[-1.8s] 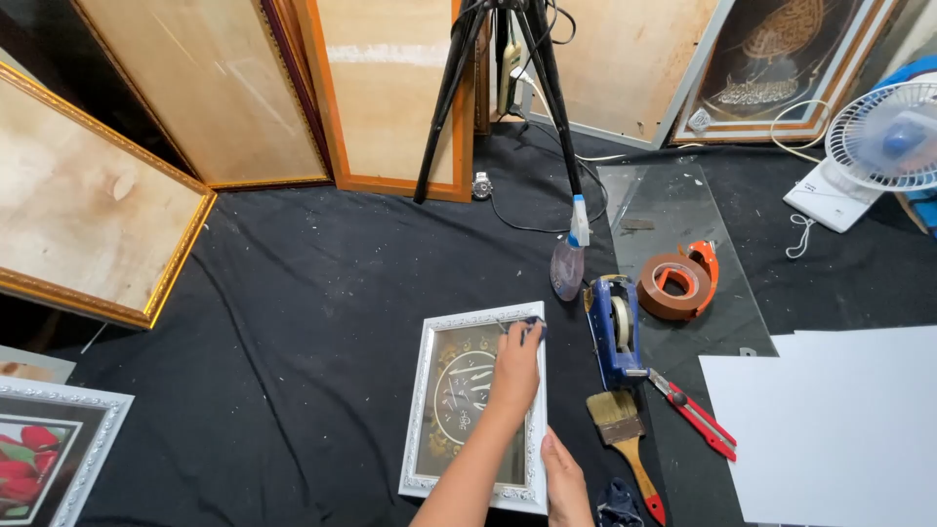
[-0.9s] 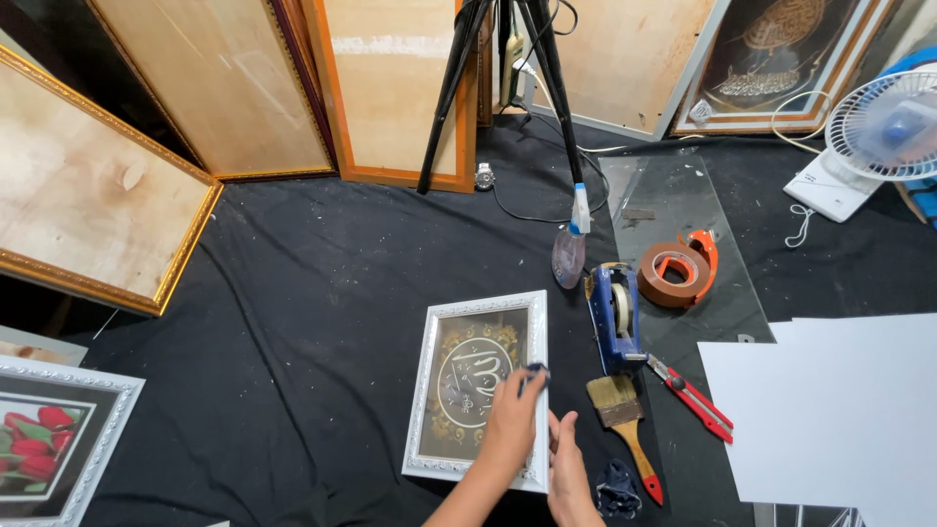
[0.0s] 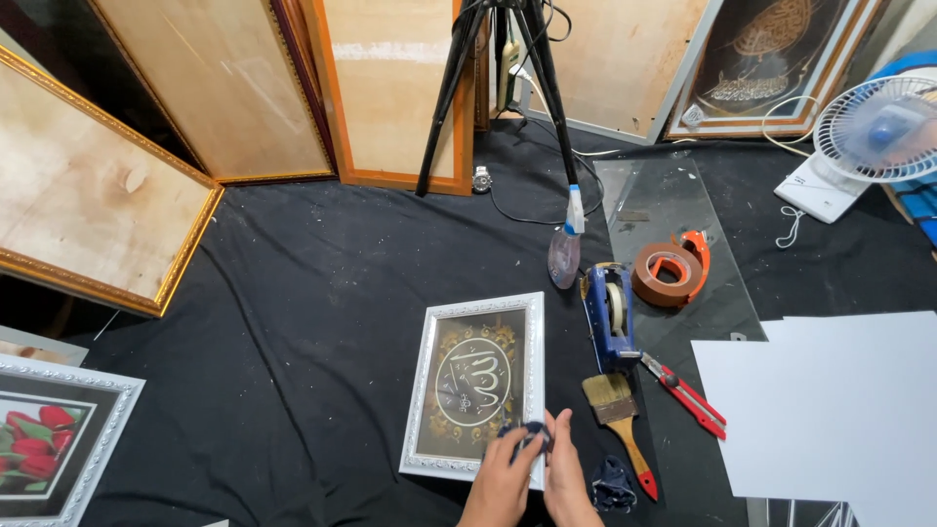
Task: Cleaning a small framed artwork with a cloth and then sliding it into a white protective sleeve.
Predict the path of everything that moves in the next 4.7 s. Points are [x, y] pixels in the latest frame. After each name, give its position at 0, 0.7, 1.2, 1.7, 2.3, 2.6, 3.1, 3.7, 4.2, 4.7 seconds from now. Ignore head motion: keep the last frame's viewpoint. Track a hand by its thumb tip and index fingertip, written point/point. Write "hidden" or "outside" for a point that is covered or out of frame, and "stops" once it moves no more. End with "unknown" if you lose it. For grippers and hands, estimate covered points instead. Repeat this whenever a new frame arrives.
small dark blue cleaning cloth: [530, 435] [531, 387] [460, 455] [466, 464] [416, 460] [436, 457] [512, 465] [516, 416] [517, 387] [519, 400]
left hand: [525, 466]/[538, 437] [518, 419]/[540, 385] [458, 498]/[469, 449] [475, 485]/[485, 462] [424, 469]/[435, 460] [443, 473]/[457, 465] [510, 486]/[524, 473] [513, 435]/[520, 413] [513, 407]/[519, 382] [517, 420]/[522, 395]

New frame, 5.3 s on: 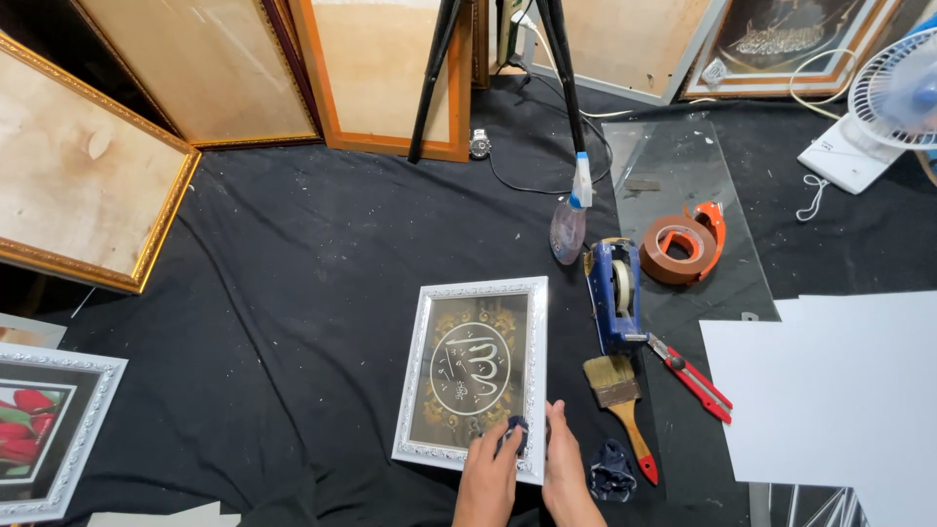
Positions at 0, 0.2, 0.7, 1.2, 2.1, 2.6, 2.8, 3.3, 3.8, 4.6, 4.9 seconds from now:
small dark blue cleaning cloth: [514, 429] [516, 387] [516, 432] [521, 303] [521, 298] [514, 297] [493, 299] [496, 300] [445, 304] [433, 336] [435, 307]
left hand: [508, 456]/[518, 429] [515, 407]/[518, 383] [510, 457]/[518, 431] [517, 322]/[524, 300] [514, 319]/[523, 296] [510, 317]/[517, 295] [495, 296]/[493, 295] [489, 335]/[498, 294] [441, 324]/[445, 297] [429, 347]/[427, 327] [430, 320]/[431, 298]
right hand: [559, 402]/[531, 400] [561, 400]/[532, 396] [560, 399]/[533, 398] [561, 401]/[541, 408] stops

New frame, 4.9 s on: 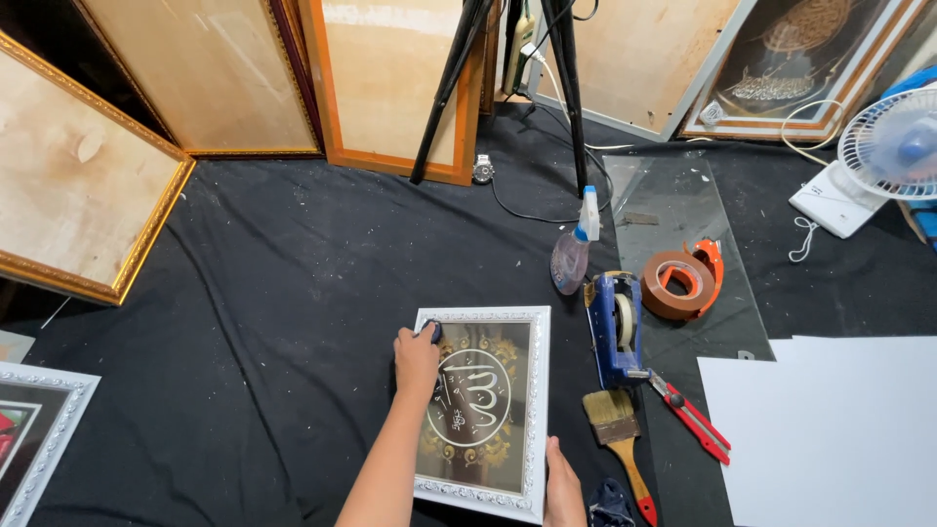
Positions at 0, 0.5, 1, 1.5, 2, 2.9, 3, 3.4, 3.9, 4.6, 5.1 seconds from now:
small dark blue cleaning cloth: [432, 332] [427, 354] [421, 374] [430, 336] [412, 404] [396, 481] [397, 485] [399, 479] [413, 422] [428, 340] [426, 339]
left hand: [427, 345]/[428, 322] [421, 365]/[423, 341] [415, 390]/[419, 363] [423, 347]/[427, 324] [407, 416]/[414, 390] [381, 496]/[402, 485] [379, 501]/[403, 491] [389, 499]/[401, 473] [406, 443]/[413, 411] [424, 356]/[425, 330] [419, 354]/[421, 327]

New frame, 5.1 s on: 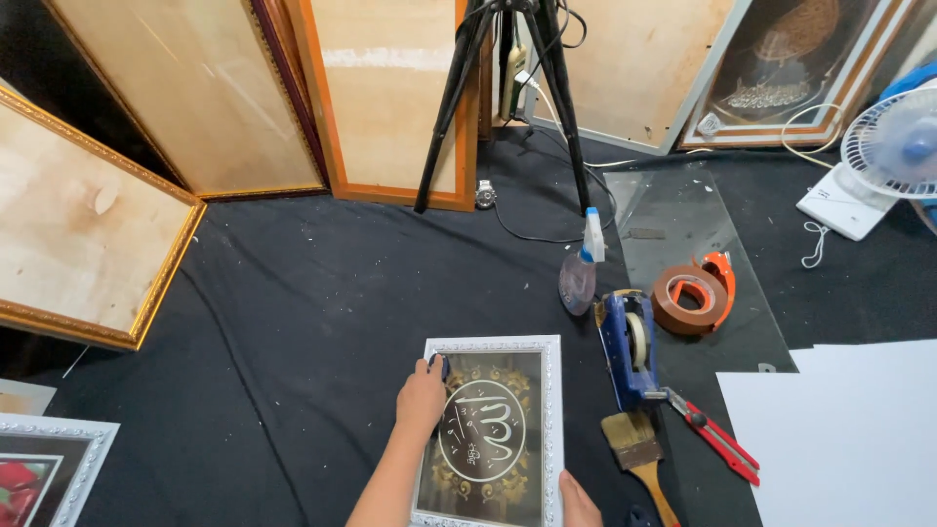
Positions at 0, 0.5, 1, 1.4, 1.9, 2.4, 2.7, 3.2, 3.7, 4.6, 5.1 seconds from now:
small dark blue cleaning cloth: [441, 366] [423, 477] [421, 475] [435, 403] [440, 369] [437, 387] [427, 440] [418, 500] [519, 521] [436, 498] [546, 501]
left hand: [435, 382]/[435, 354] [424, 504]/[422, 464] [412, 517]/[421, 464] [427, 422]/[433, 392] [431, 384]/[436, 363] [425, 400]/[437, 376] [412, 458]/[427, 428] [419, 520]/[413, 494] outside/[524, 514] [435, 525]/[434, 485] [559, 525]/[551, 492]

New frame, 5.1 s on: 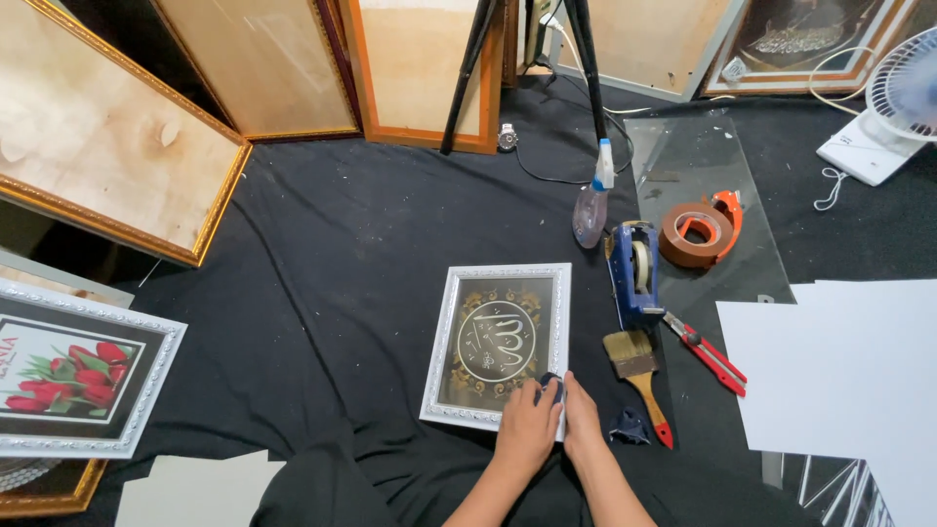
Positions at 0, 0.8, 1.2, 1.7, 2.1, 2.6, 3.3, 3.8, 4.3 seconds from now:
small dark blue cleaning cloth: [549, 386] [456, 371] [546, 374] [444, 350] [514, 353] [511, 349] [505, 339] [510, 336] [472, 328]
left hand: [559, 405]/[554, 380] [460, 383]/[453, 363] [548, 391]/[550, 367] [440, 366]/[440, 341] [517, 368]/[514, 344] [507, 365]/[510, 340] [508, 357]/[504, 332] [506, 354]/[508, 327] [471, 340]/[468, 321]

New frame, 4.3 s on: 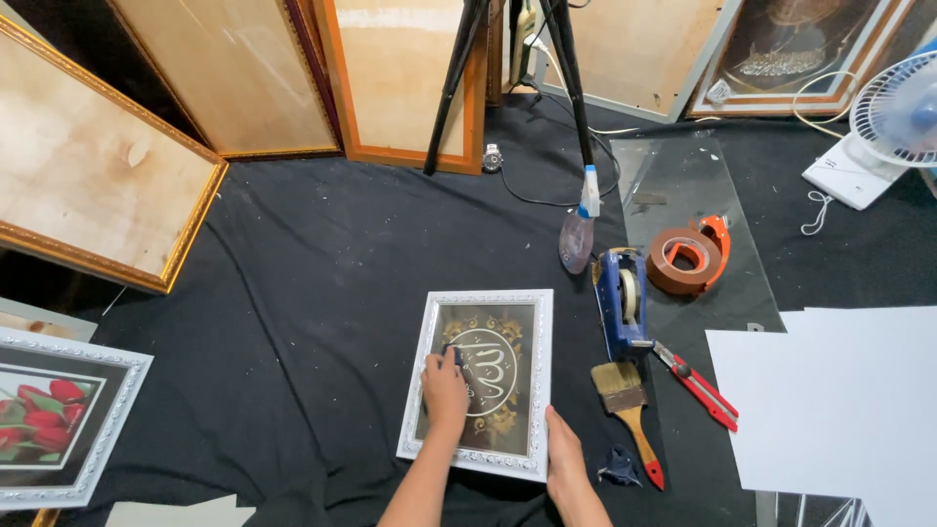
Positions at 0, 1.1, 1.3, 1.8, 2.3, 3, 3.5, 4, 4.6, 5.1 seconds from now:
small dark blue cleaning cloth: [454, 356] [434, 339] [472, 343] [515, 338] [436, 336] [504, 334] [440, 328] [529, 345] [441, 322] [533, 320]
left hand: [453, 369]/[450, 348] [430, 357]/[430, 332] [475, 365]/[468, 336] [515, 352]/[517, 331] [430, 356]/[431, 329] [500, 348]/[502, 326] [441, 341]/[437, 320] [528, 364]/[534, 340] [443, 335]/[439, 315] [532, 338]/[536, 314]

